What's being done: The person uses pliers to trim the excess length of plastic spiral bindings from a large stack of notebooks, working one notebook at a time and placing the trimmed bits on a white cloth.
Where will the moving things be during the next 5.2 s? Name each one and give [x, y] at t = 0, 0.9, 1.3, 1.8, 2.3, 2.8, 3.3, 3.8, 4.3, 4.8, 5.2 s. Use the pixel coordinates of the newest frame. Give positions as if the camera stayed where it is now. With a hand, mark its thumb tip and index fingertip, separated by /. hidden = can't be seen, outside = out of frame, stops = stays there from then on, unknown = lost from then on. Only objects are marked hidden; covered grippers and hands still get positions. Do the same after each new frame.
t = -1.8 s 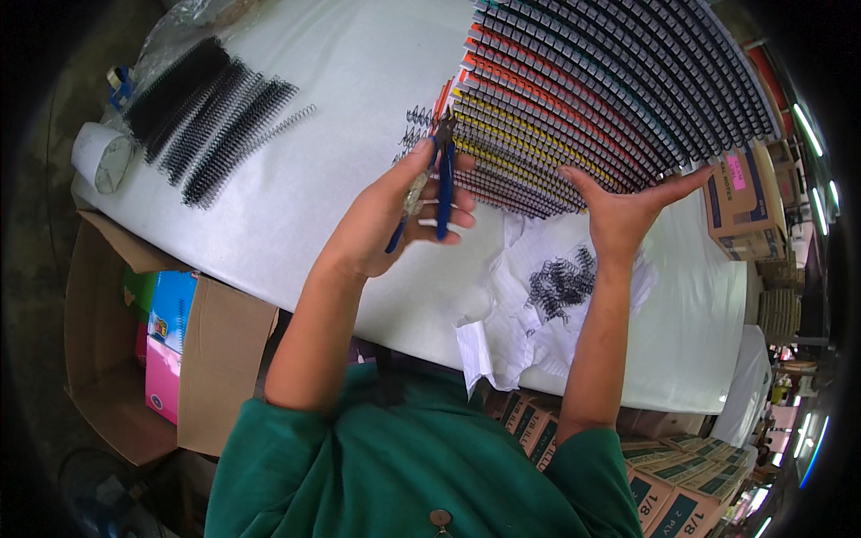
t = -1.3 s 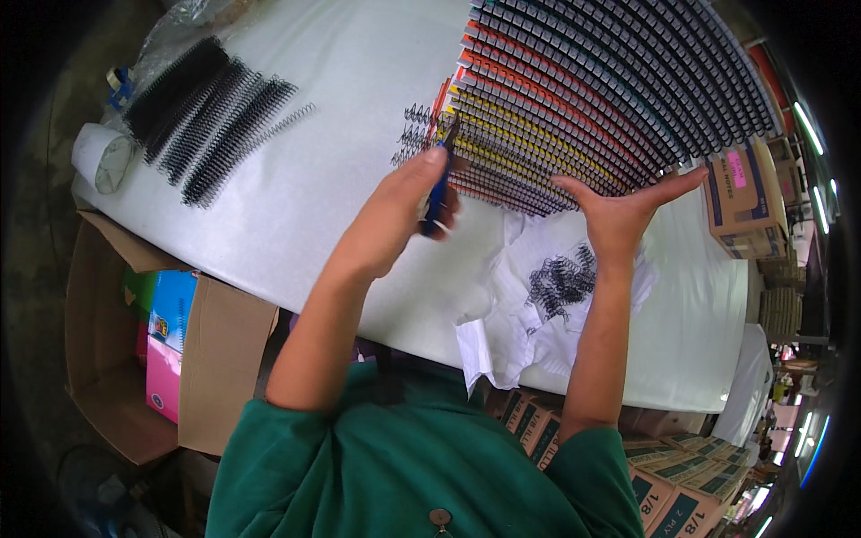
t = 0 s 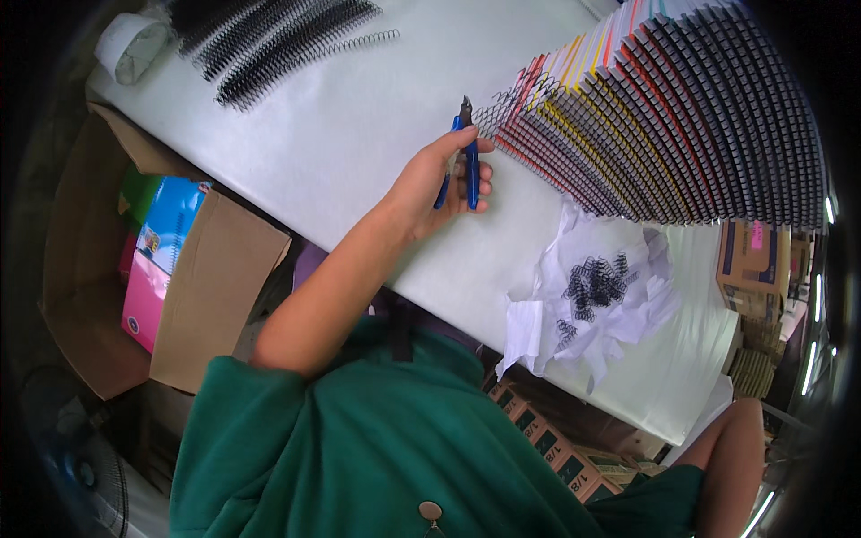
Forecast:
blue-handled cutting pliers: [463, 145] [466, 153] [464, 152] [470, 154] [509, 171] [531, 170] [527, 170] [520, 172] [518, 164] [514, 165] [500, 169]
left hand: [471, 128]/[491, 150] [472, 136]/[497, 156] [470, 138]/[494, 156] [475, 141]/[499, 158] [509, 156]/[538, 178] [534, 151]/[564, 175] [525, 143]/[555, 175] [514, 146]/[542, 182] [511, 131]/[540, 169] [508, 132]/[540, 173] [519, 149]/[510, 182]
right hand: [475, 331]/[521, 279] [484, 335]/[515, 298] [493, 333]/[525, 303] [499, 332]/[528, 312] [546, 410]/[577, 408] [527, 115]/[521, 92] [518, 104]/[516, 88] [513, 105]/[504, 89] [511, 103]/[505, 89] [519, 93]/[508, 90] [531, 92]/[527, 80]

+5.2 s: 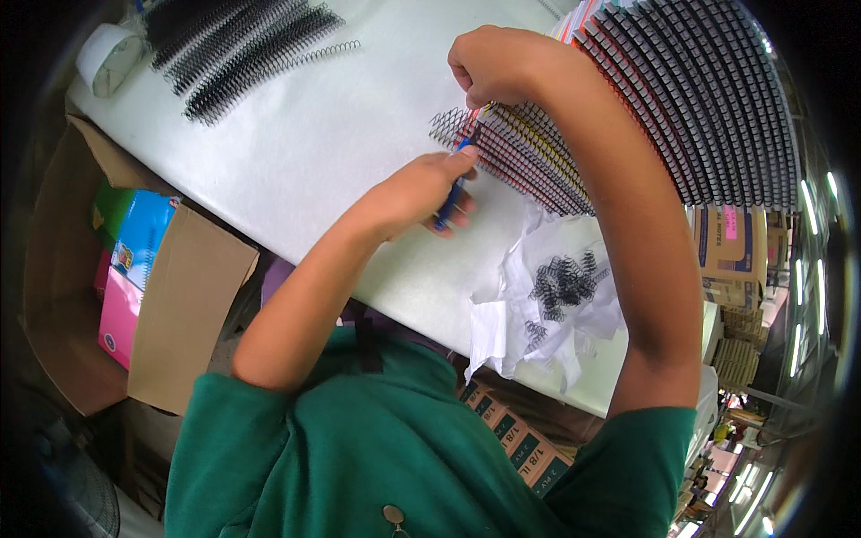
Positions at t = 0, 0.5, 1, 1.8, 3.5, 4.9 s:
blue-handled cutting pliers: [457, 172] [474, 170] [466, 155] [487, 162] [494, 160] [480, 139]
left hand: [475, 151]/[470, 185] [463, 138]/[503, 176] [485, 159]/[458, 174] [475, 123]/[515, 169] [488, 117]/[518, 166] [501, 149]/[471, 144]
right hand: [486, 94]/[483, 83] [478, 85]/[480, 74] [485, 81]/[472, 72] [485, 78]/[470, 72] [494, 78]/[482, 71] [574, 167]/[571, 140]

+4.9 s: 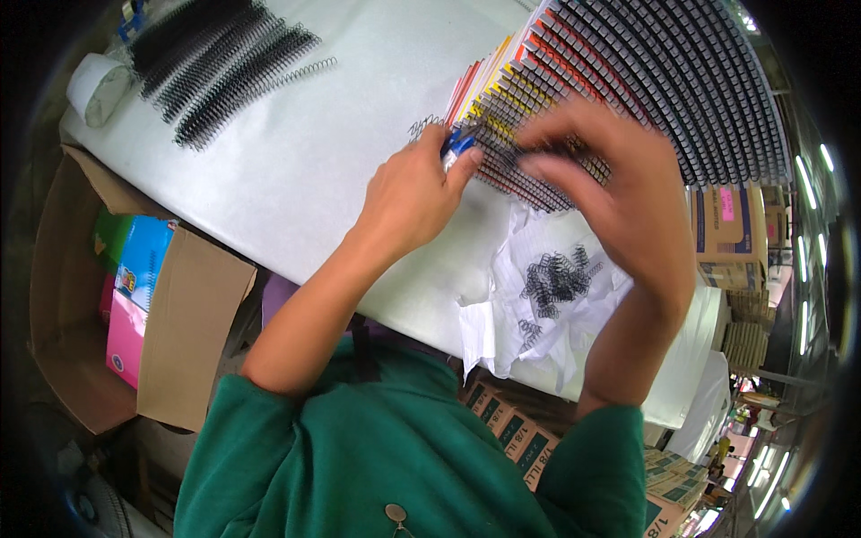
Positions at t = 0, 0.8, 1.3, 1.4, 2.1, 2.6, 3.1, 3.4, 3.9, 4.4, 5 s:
blue-handled cutting pliers: [457, 144] [462, 152] [462, 133] [456, 139] [464, 161] [465, 161] [462, 145] [456, 159] [454, 166] [447, 150] [446, 149]
left hand: [477, 152]/[450, 150] [441, 127]/[493, 152] [464, 137]/[470, 150] [475, 145]/[455, 141] [447, 128]/[496, 164] [446, 125]/[499, 164] [470, 142]/[467, 160] [446, 117]/[485, 160] [443, 134]/[484, 170] [460, 162]/[430, 164] [449, 151]/[446, 172]
right hand: [544, 163]/[537, 136] [575, 204]/[638, 186] [582, 173]/[644, 177] [579, 175]/[644, 177] [569, 173]/[647, 183] [553, 161]/[664, 196] [549, 162]/[660, 195] [546, 163]/[660, 196] [542, 167]/[658, 196] [540, 172]/[658, 199] [537, 174]/[657, 198]

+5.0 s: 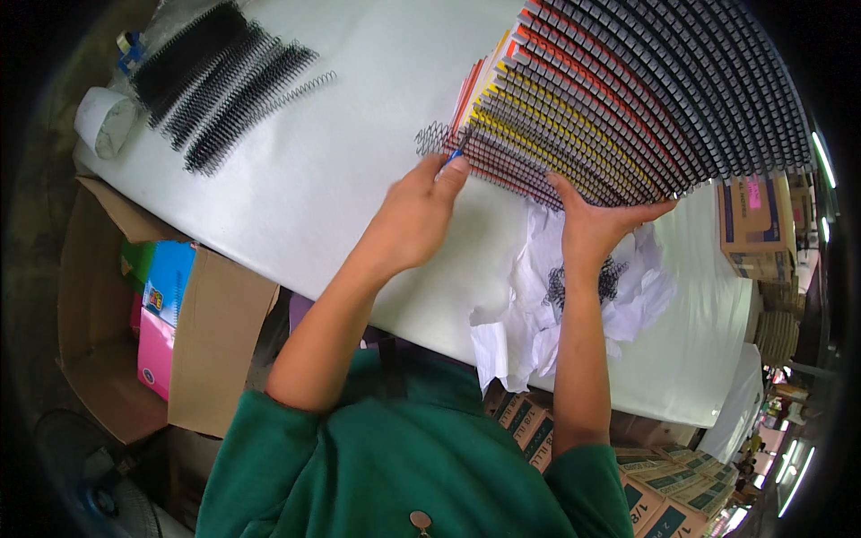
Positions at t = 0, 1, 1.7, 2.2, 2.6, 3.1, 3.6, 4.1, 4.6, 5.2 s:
blue-handled cutting pliers: [455, 156] [447, 181] [427, 196] [323, 144] [396, 195] [453, 206] [453, 203] [452, 200] [454, 192] [455, 190]
left hand: [456, 158]/[458, 180] [438, 150]/[476, 182] [418, 167]/[453, 189] [327, 167]/[304, 135] [381, 172]/[420, 184] [439, 178]/[476, 198] [437, 176]/[475, 201] [439, 168]/[476, 197] [438, 160]/[479, 191] [442, 157]/[479, 191]

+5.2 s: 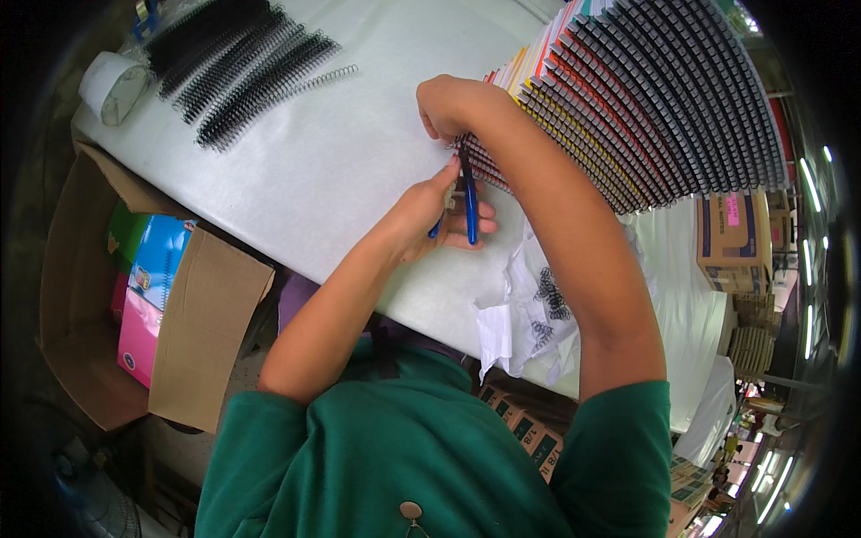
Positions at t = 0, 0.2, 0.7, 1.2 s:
right hand: [450, 138]/[441, 130] [463, 132]/[453, 125] [456, 124]/[448, 115] [558, 219]/[555, 199]

